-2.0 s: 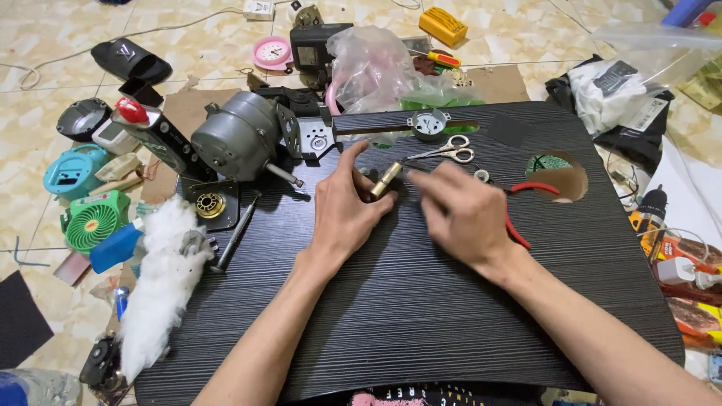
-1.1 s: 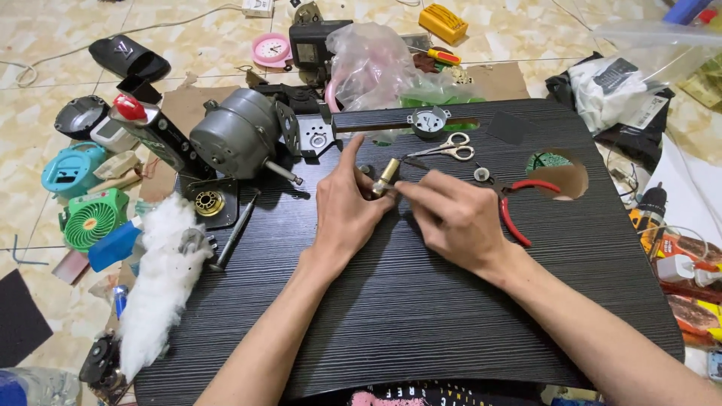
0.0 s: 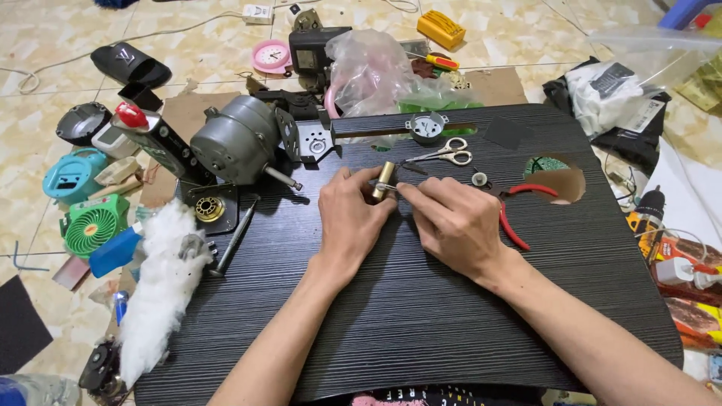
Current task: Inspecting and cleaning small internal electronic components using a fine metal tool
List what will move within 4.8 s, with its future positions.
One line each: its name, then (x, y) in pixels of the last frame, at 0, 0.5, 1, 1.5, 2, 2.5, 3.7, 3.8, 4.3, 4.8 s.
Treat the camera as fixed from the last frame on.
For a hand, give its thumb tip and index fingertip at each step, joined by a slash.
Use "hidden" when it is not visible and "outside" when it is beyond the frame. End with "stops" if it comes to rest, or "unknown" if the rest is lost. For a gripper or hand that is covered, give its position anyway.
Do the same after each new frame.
thin metal tool: (390, 187) (390, 187) (396, 186) (393, 193) (410, 173) (413, 185) (402, 189) stops
left hand: (390, 197)/(383, 168) (392, 196)/(383, 170) (389, 196)/(383, 172) (392, 196)/(383, 174) (390, 197)/(388, 171) (405, 205)/(378, 180) (402, 206)/(387, 174) (400, 206)/(389, 181) (403, 205)/(381, 171) (407, 203)/(378, 185)
right hand: (417, 197)/(399, 188) (415, 197)/(399, 189) (424, 195)/(407, 189) (419, 201)/(400, 197) (430, 183)/(417, 178) (433, 190)/(421, 186) (421, 193)/(409, 192) (420, 193)/(408, 191) (418, 189)/(407, 186) (424, 195)/(409, 185)

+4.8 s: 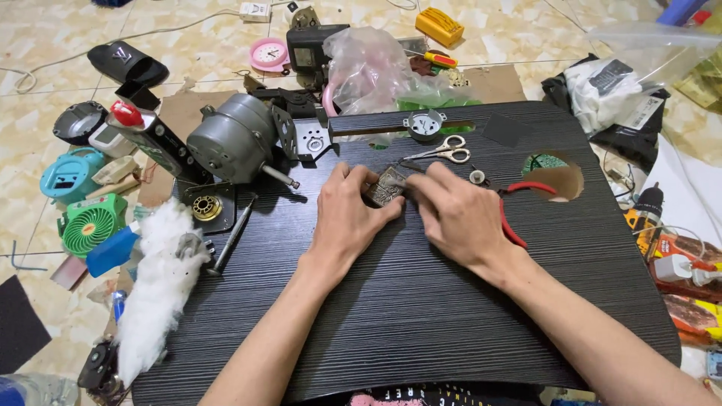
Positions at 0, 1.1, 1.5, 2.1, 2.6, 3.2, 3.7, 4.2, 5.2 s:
right hand: (421, 193)/(407, 184) (419, 196)/(405, 188) (416, 193)/(404, 187) (421, 198)/(410, 193) (424, 198)/(419, 198) (427, 192)/(423, 194) (411, 176)/(407, 181) (416, 177)/(409, 179) (418, 181)/(413, 181)

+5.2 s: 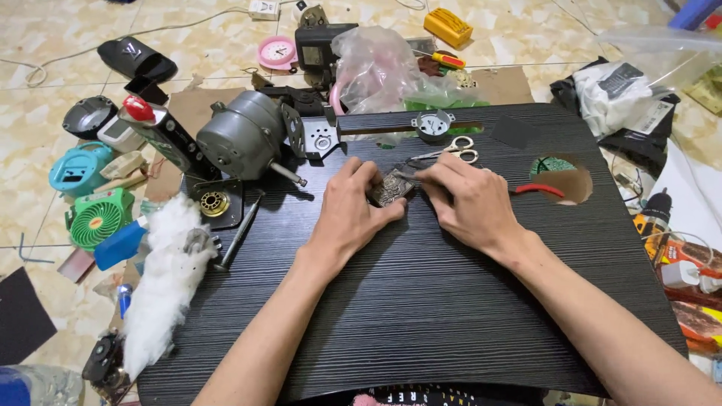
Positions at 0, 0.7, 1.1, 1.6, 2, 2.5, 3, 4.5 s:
left hand: (409, 204)/(375, 190) (408, 204)/(376, 189) (407, 204)/(374, 190) (407, 203)/(375, 189) (401, 205)/(395, 178) (400, 203)/(394, 184) (402, 204)/(394, 180) (407, 201)/(377, 184)
right hand: (425, 182)/(420, 182) (413, 194)/(407, 190) (422, 187)/(412, 185) (423, 188)/(417, 186) (426, 187)/(420, 183) (427, 192)/(420, 186) (426, 187)/(421, 183) (424, 187)/(418, 189)

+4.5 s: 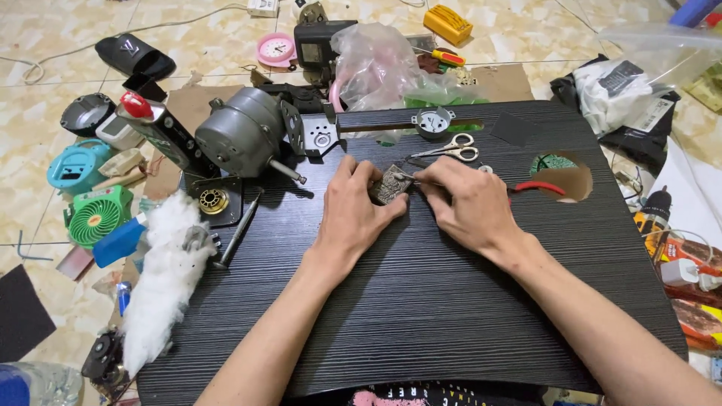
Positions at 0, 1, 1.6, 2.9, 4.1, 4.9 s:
thin metal tool: (411, 178) (403, 189) (399, 198) (396, 202) (399, 189) (400, 197)
left hand: (407, 198)/(377, 181) (400, 210)/(390, 170) (399, 208)/(385, 165) (402, 215)/(383, 167) (401, 215)/(381, 164) (400, 215)/(382, 178)
right hand: (425, 184)/(418, 186) (418, 195)/(411, 192) (414, 197)/(407, 202) (411, 200)/(405, 213) (415, 191)/(407, 198) (415, 198)/(407, 203)

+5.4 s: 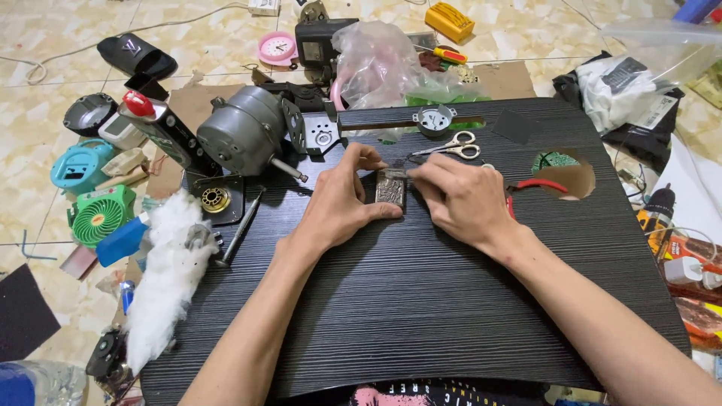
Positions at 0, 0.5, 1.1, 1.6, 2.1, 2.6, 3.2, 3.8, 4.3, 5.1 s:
thin metal tool: (403, 175) (397, 177) (409, 183) (408, 176) (403, 171) (402, 174) (405, 183) (400, 191) (404, 183) (403, 193)
left hand: (399, 213)/(377, 161) (396, 211)/(373, 160) (397, 210)/(374, 161) (398, 211)/(377, 165) (399, 212)/(379, 167) (398, 211)/(376, 162) (398, 210)/(377, 163) (403, 205)/(383, 163) (405, 206)/(394, 162) (401, 204)/(392, 162)
right hand: (418, 177)/(413, 183) (410, 179)/(406, 188) (425, 187)/(420, 191) (421, 180)/(414, 183) (416, 174)/(411, 180) (417, 177)/(411, 183) (422, 184)/(415, 192) (414, 189)/(409, 199) (420, 182)/(416, 189) (418, 191)/(414, 200)

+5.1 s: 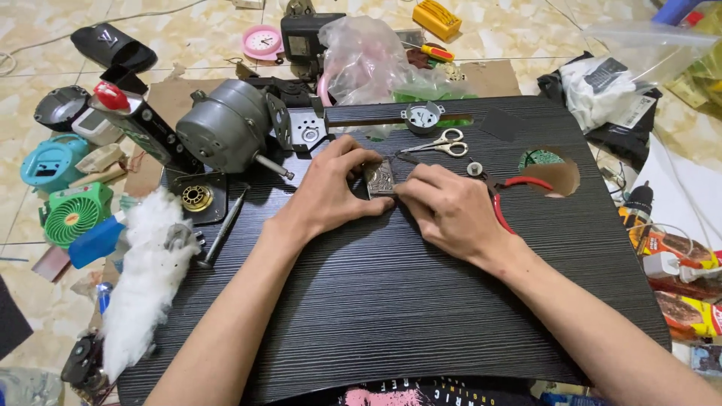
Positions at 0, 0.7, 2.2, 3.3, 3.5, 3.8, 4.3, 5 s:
thin metal tool: (390, 192) (394, 189) (396, 181) (390, 179) (394, 179) (395, 178) (389, 180) (397, 171)
right hand: (406, 190)/(402, 199) (412, 188)/(407, 199) (413, 182)/(407, 187) (407, 176)/(405, 188) (409, 177)/(408, 186) (411, 178)/(408, 185) (405, 178)/(404, 190) (410, 178)/(407, 179)

